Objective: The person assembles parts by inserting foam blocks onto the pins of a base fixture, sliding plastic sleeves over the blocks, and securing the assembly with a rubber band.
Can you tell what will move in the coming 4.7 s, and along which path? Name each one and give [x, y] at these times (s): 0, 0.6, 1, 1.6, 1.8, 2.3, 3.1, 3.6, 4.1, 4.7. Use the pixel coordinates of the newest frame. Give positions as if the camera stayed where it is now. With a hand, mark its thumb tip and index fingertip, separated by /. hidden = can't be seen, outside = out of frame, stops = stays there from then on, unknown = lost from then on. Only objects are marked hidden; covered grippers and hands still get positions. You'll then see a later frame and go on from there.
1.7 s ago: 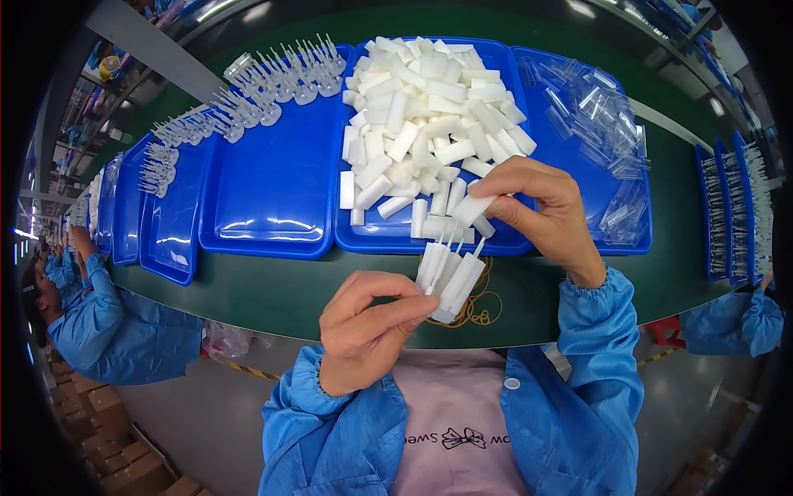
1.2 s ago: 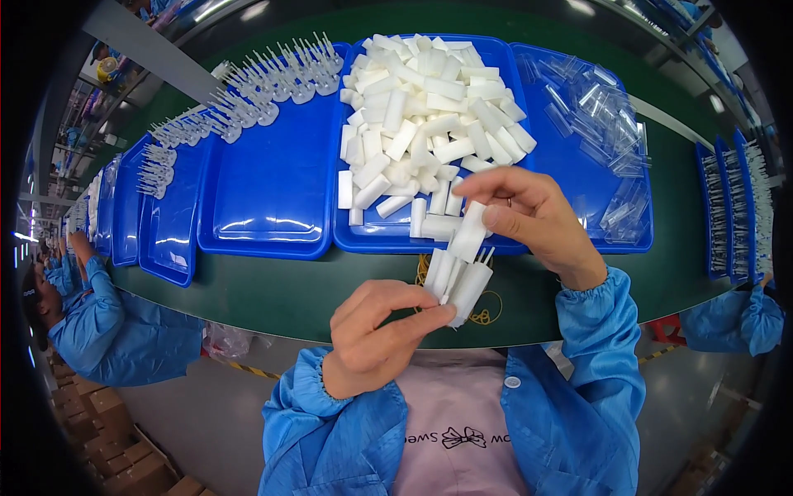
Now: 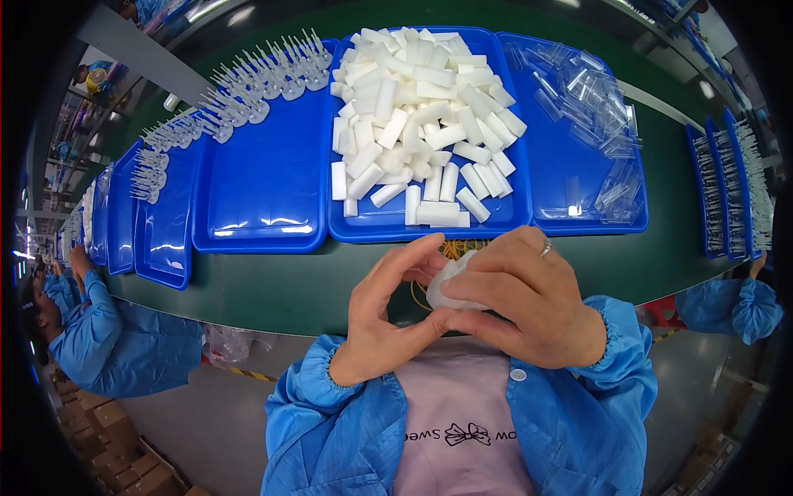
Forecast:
pinned base fixture with foam blocks: [456, 284] [439, 275] [466, 285] [461, 291] [464, 295] [443, 290] [451, 277] [472, 286] [484, 289] [451, 271]
clear plastic sleeve: hidden [562, 185] [543, 257] [501, 274] [499, 285] [477, 277] [492, 276] [495, 293] [498, 304] hidden
left hand: [458, 314]/[435, 237] [416, 283]/[417, 241] [442, 298]/[440, 263] [447, 308]/[449, 279] [444, 310]/[452, 286] [444, 302]/[419, 254] [437, 307]/[398, 252] [449, 319]/[433, 272] [466, 325]/[451, 280] [427, 303]/[398, 227]
right hand: [462, 320]/[458, 286] [556, 199]/[565, 162] [531, 264]/[564, 196] [476, 299]/[514, 250] [478, 307]/[518, 262] [469, 290]/[498, 252] [516, 266]/[518, 250] [518, 287]/[526, 271] [515, 302]/[522, 288] [570, 207]/[585, 175]

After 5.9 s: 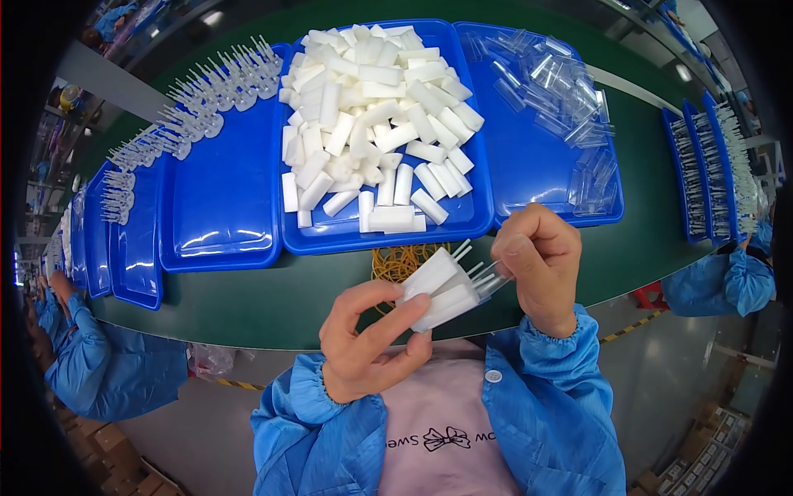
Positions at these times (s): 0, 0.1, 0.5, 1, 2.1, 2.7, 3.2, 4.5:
pinned base fixture with foam blocks: [439, 291] [437, 293] [440, 297] [441, 307] [427, 303] [414, 288] [432, 287] [461, 305]
clear plastic sleeve: [487, 280] [489, 283] [487, 275] [488, 274] [467, 288] [436, 282] [460, 271] [483, 319]
left hand: [416, 331]/[421, 300] [415, 330]/[425, 302] [414, 333]/[416, 290] [420, 338]/[420, 289] [427, 314]/[426, 289] [402, 304]/[410, 291] [423, 304]/[409, 270] [446, 360]/[433, 328]
right hand: [497, 242]/[500, 254] [497, 248]/[502, 254] [491, 278]/[501, 237] [488, 291]/[509, 235] [473, 264]/[497, 273] [449, 249]/[474, 268] [462, 239]/[487, 258] [493, 330]/[506, 305]

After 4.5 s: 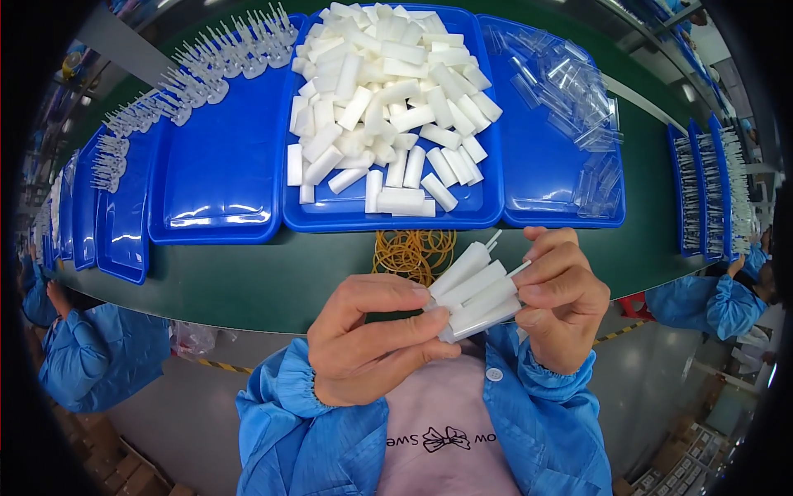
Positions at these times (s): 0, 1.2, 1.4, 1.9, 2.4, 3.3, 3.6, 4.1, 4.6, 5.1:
pinned base fixture with foam blocks: [472, 295] [421, 238] [436, 243] [456, 263] [451, 256] [451, 272] [451, 277] [448, 272] [470, 279] [485, 293]
clear plastic sleeve: hidden hidden [545, 152] [525, 209] [517, 229] [506, 279] [514, 279] [499, 275] [510, 291] [499, 311]
left hand: [451, 352]/[444, 318] [402, 289]/[359, 212] [418, 293]/[379, 221] [434, 310]/[411, 251] [442, 294]/[430, 243] [446, 296]/[442, 262] [446, 300]/[441, 278] [448, 292]/[437, 264] [439, 321]/[428, 257] [457, 336]/[449, 284]
right hand: [504, 323]/[518, 298] [523, 130]/[515, 98] [548, 159]/[543, 110] [536, 230]/[528, 164] [515, 250]/[526, 188] [504, 299]/[525, 251] [505, 304]/[526, 255] [504, 285]/[515, 241] [531, 298]/[545, 268] [511, 322]/[530, 299]

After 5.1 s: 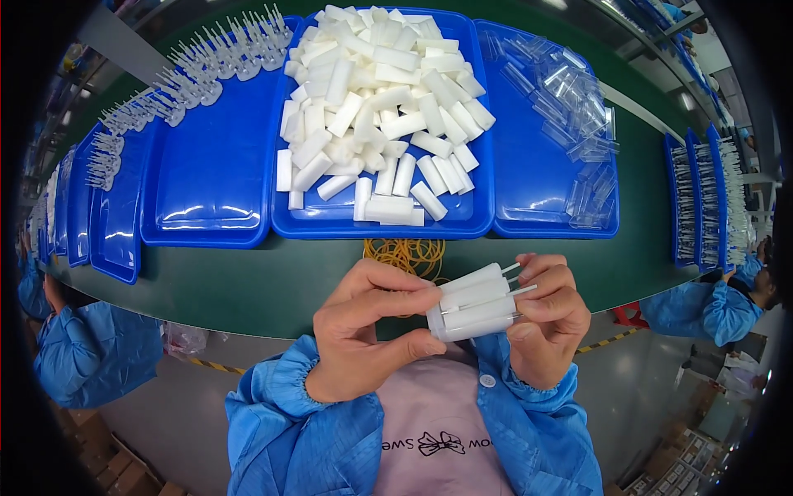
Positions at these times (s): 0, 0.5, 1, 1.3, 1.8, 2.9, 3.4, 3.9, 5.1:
pinned base fixture with foam blocks: [472, 305] [477, 301] [467, 310] [445, 299] [433, 293] [438, 291] [429, 308] [416, 312] [472, 296]
clear plastic sleeve: hidden hidden hidden hidden [563, 188] [524, 309] [495, 319] [480, 312] [512, 317]
left hand: [443, 347]/[435, 295] [446, 347]/[422, 270] [450, 354]/[450, 298] [431, 334]/[431, 293] [419, 324]/[409, 283] [429, 325]/[423, 290] [427, 338]/[422, 309] [420, 335]/[419, 313] [442, 334]/[427, 283]
right hand: [498, 335]/[518, 312] [501, 334]/[519, 319] [488, 343]/[499, 332] [471, 337]/[470, 320] [559, 197]/[572, 176] [508, 321]/[558, 266] [475, 335]/[523, 292] [466, 331]/[502, 281] [536, 327]/[551, 301]

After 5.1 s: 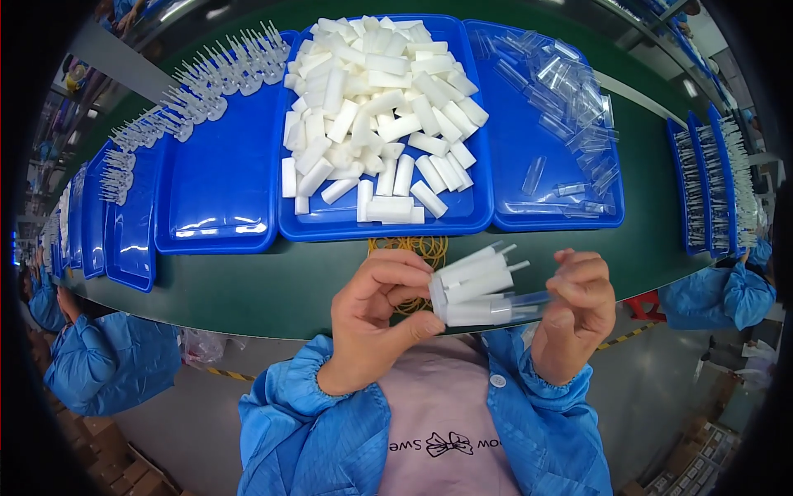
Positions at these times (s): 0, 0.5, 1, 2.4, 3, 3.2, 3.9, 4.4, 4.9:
pinned base fixture with foam blocks: [472, 289] [492, 308] [472, 287] [461, 289] [448, 287] [449, 283] [475, 282] [469, 268] [439, 275]
clear plastic sleeve: [513, 308] [503, 325] hidden hidden hidden hidden hidden hidden hidden
clear plastic sleeve: [534, 175] [534, 175] [534, 175] [510, 259] [506, 273] [501, 270] [523, 279] hidden hidden
left hand: [444, 328]/[427, 278] [466, 352]/[446, 304] [450, 329]/[450, 261] [444, 319]/[442, 270] [441, 302]/[455, 280] [445, 296]/[447, 266] [459, 335]/[436, 273] [467, 312]/[445, 219] [469, 292]/[480, 226]
right hand: [537, 317]/[553, 290] [515, 329]/[537, 311] [518, 287]/[524, 249] [507, 277]/[535, 230] [504, 294]/[524, 248] [494, 294]/[523, 249] [536, 281]/[544, 262] [466, 303]/[487, 226] [441, 293]/[427, 247]

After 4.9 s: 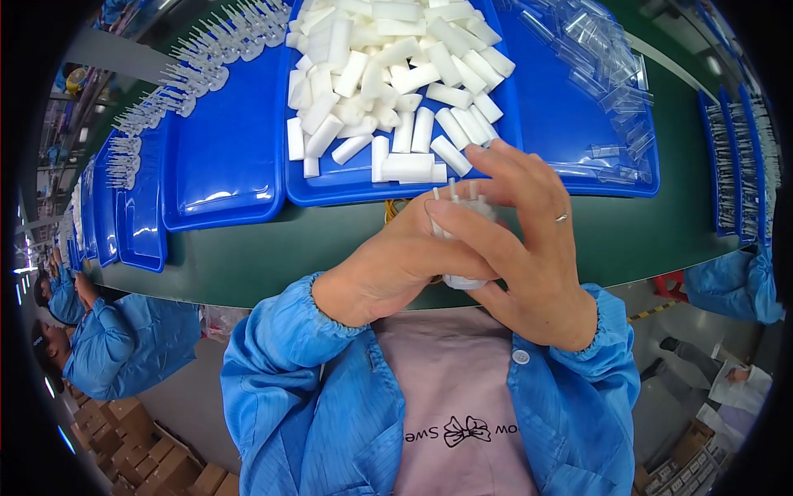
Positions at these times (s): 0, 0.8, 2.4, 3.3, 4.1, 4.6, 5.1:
pinned base fixture with foam blocks: [462, 242] [434, 280] [462, 281] [459, 281] [450, 265] [561, 190] outside
yellow rubber band: hidden [474, 236] [464, 294] [481, 306] [436, 257] hidden hidden
left hand: [496, 262]/[508, 187] [469, 307]/[454, 209] [416, 266]/[474, 179] [481, 315]/[468, 200] [472, 292]/[458, 174] [399, 301]/[413, 164] [230, 98]/[220, 84]
right hand: [465, 261]/[449, 209] [490, 239]/[497, 235] [454, 301]/[454, 262] [461, 349]/[457, 266] [455, 290]/[442, 230] [537, 228]/[535, 144] outside

